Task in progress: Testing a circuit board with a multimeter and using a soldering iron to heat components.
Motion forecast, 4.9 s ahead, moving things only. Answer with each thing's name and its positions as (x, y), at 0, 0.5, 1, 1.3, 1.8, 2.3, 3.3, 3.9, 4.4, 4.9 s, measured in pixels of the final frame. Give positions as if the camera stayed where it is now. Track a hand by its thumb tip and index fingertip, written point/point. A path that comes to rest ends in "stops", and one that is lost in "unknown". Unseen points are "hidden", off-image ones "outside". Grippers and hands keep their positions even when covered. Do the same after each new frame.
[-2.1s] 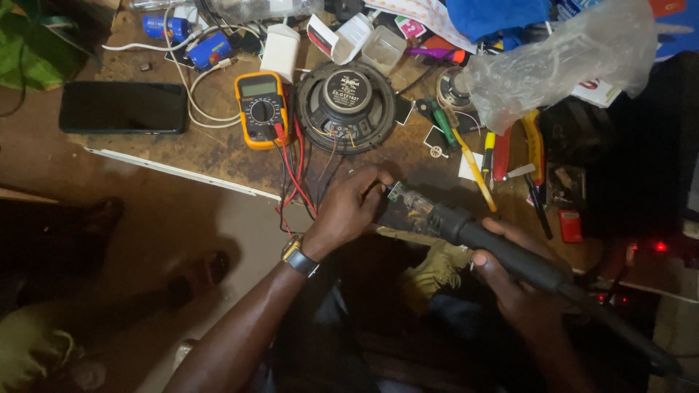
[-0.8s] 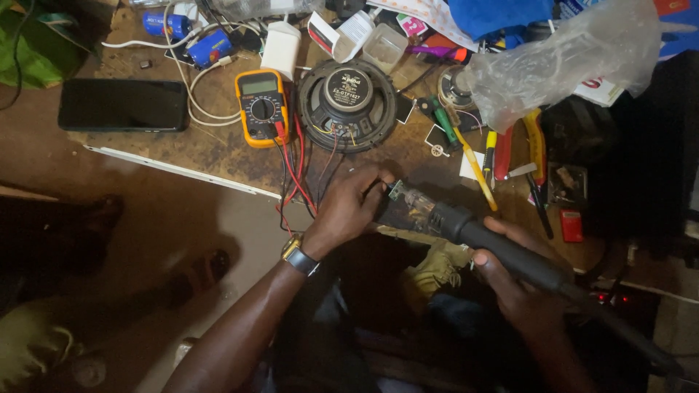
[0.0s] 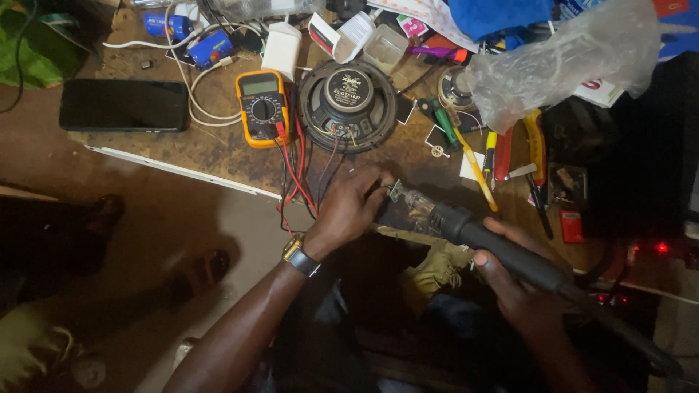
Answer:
left hand: (384, 190)/(388, 188) (384, 189)/(388, 188) (382, 189)/(401, 176) (380, 190)/(400, 177) (380, 190)/(401, 176) (379, 190)/(397, 180) (380, 189)/(398, 179) (383, 187)/(385, 187) stops

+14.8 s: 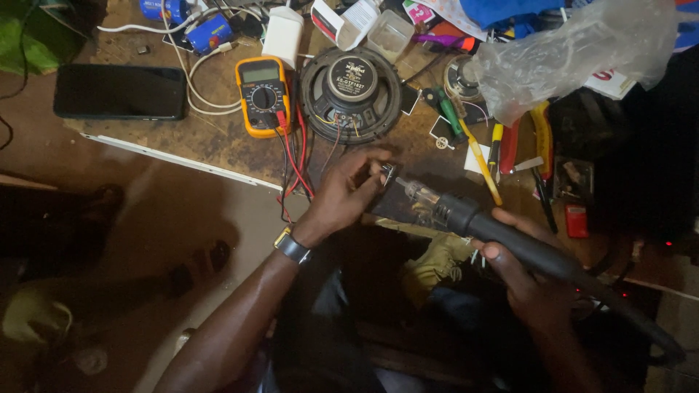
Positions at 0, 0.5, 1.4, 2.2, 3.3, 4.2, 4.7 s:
left hand: (381, 172)/(390, 157) (377, 178)/(392, 166) (379, 181)/(390, 172) (376, 182)/(399, 167) (375, 177)/(388, 168) stops

